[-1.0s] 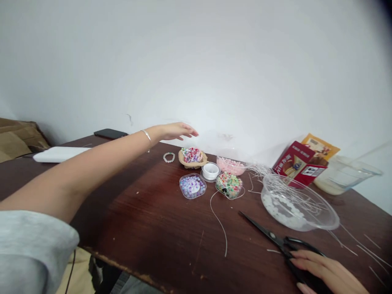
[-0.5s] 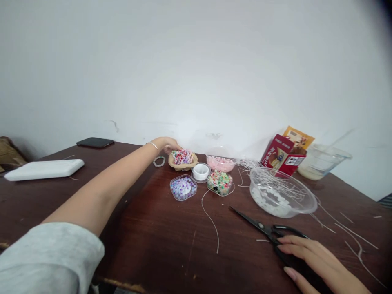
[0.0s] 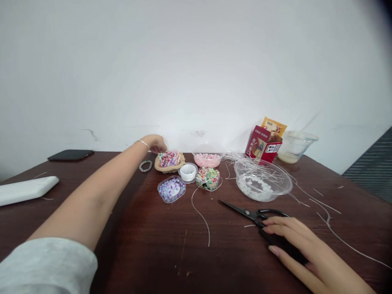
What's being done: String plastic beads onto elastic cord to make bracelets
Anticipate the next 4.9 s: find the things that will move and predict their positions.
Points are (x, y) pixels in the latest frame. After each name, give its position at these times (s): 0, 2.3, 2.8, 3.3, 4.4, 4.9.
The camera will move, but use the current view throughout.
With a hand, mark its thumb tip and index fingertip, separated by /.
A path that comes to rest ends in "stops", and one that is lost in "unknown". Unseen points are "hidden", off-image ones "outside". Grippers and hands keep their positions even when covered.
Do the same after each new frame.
length of white elastic cord: (202, 215) (202, 215) (202, 215) (202, 215) (202, 215) (200, 226)
left hand: (171, 145)/(170, 146) (145, 175)/(148, 165) (145, 169)/(148, 168) (145, 170)/(148, 169) (173, 204)/(176, 202) (174, 207)/(188, 196)

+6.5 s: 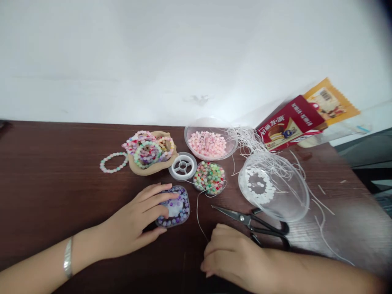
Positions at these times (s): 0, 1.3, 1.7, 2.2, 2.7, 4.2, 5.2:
length of white elastic cord: (198, 212) (203, 210) (203, 209) (203, 208) (203, 209) (196, 227) (209, 223)
left hand: (159, 223)/(168, 219) (156, 217)/(174, 205) (156, 216)/(172, 202) (156, 214)/(173, 203) (158, 214)/(175, 200) (195, 225)/(199, 210) (207, 224)/(206, 235)
right hand: (208, 275)/(205, 276) (206, 279)/(210, 272) (207, 279)/(211, 272) (207, 282)/(212, 273) (207, 281)/(212, 275) (204, 180)/(201, 177) (216, 232)/(220, 225)

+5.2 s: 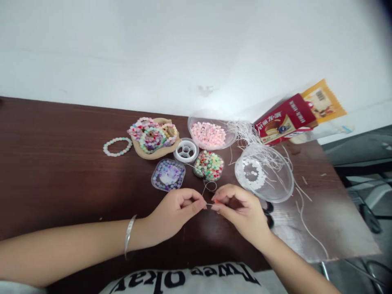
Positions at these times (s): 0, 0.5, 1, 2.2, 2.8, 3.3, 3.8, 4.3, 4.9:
small red bead: (217, 201) (219, 202) (214, 201) (212, 200) (211, 201) (211, 200) (212, 199) (213, 201) (207, 200)
left hand: (206, 201)/(204, 211) (203, 198)/(199, 206) (202, 197)/(198, 204) (199, 191)/(196, 202) (199, 192)/(197, 201) (200, 191)/(198, 201) (202, 198)/(200, 205) (201, 194)/(198, 203) (203, 202)/(207, 201)
right hand: (214, 207)/(217, 202) (213, 208)/(220, 204) (211, 205)/(215, 200) (208, 204)/(210, 199) (208, 205)/(209, 200) (208, 205)/(209, 200) (211, 202)/(209, 195) (211, 205)/(210, 200) (211, 205)/(208, 207)

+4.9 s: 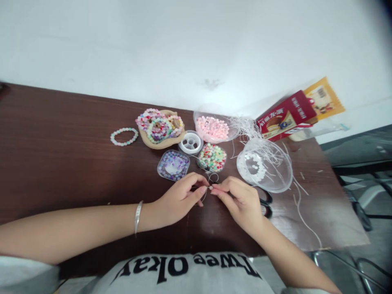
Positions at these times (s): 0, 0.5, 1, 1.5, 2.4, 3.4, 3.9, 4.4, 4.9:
length of white elastic cord: (208, 186) (214, 187) (208, 185) (208, 186) (212, 213) (209, 189) (208, 182) stops
small red bead: hidden hidden hidden hidden hidden (211, 167) (216, 179) stops
left hand: (208, 189)/(211, 189) (206, 191)/(207, 199) (203, 189)/(202, 196) (204, 189)/(202, 195) (205, 216)/(203, 218) (206, 194)/(207, 198) (205, 184)/(206, 190) stops
right hand: (215, 192)/(213, 194) (220, 173)/(215, 170) (216, 162)/(216, 162) (207, 163)/(204, 162) (211, 187)/(203, 184) (220, 171)/(216, 168) (216, 180)/(215, 174) (215, 181)/(211, 175) (215, 182)/(215, 177)

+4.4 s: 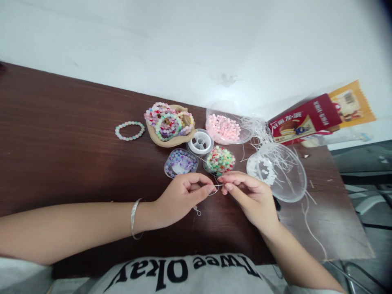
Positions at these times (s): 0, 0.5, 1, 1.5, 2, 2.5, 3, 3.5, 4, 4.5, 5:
length of white elastic cord: (217, 185) (218, 186) (218, 186) (218, 186) (218, 187) (218, 188) (217, 189) (217, 191) (221, 187) (227, 189) (225, 192)
left hand: (216, 187)/(215, 193) (216, 188)/(213, 194) (216, 187)/(213, 194) (216, 188)/(214, 195) (216, 190)/(212, 195) (217, 192)/(213, 197) (217, 193)/(214, 198) (217, 193)/(214, 198) (218, 198)/(221, 204) (228, 187)/(221, 201) (227, 203)/(230, 211)
right hand: (227, 186)/(223, 180) (228, 187)/(228, 183) (229, 187)/(228, 182) (227, 189)/(227, 184) (227, 189)/(228, 183) (227, 189)/(227, 183) (226, 190)/(225, 184) (223, 193)/(224, 188) (248, 187)/(245, 182) (273, 170)/(270, 171) (240, 199)/(237, 193)

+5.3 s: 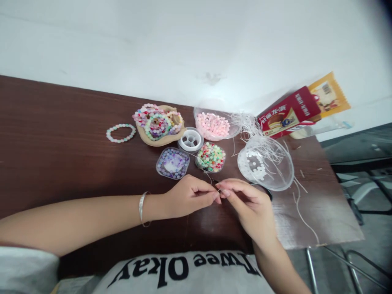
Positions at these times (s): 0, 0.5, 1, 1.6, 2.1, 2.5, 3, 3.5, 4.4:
length of white elastic cord: (213, 185) (215, 187) (215, 191) (215, 192) (215, 192) (214, 185) (214, 183) (217, 193) (215, 200)
left hand: (217, 196)/(220, 205) (217, 197)/(218, 204) (215, 199)/(214, 208) (214, 202)/(213, 210) (214, 200)/(212, 209) (219, 197)/(219, 207) (222, 199)/(221, 206) (213, 201)/(220, 213) (214, 206)/(215, 216)
right hand: (224, 191)/(221, 188) (224, 195)/(220, 192) (225, 195)/(222, 191) (223, 195)/(220, 191) (224, 195)/(221, 192) (223, 196)/(220, 193) (222, 197)/(222, 198) (213, 154)/(207, 154) (212, 154)/(211, 153)

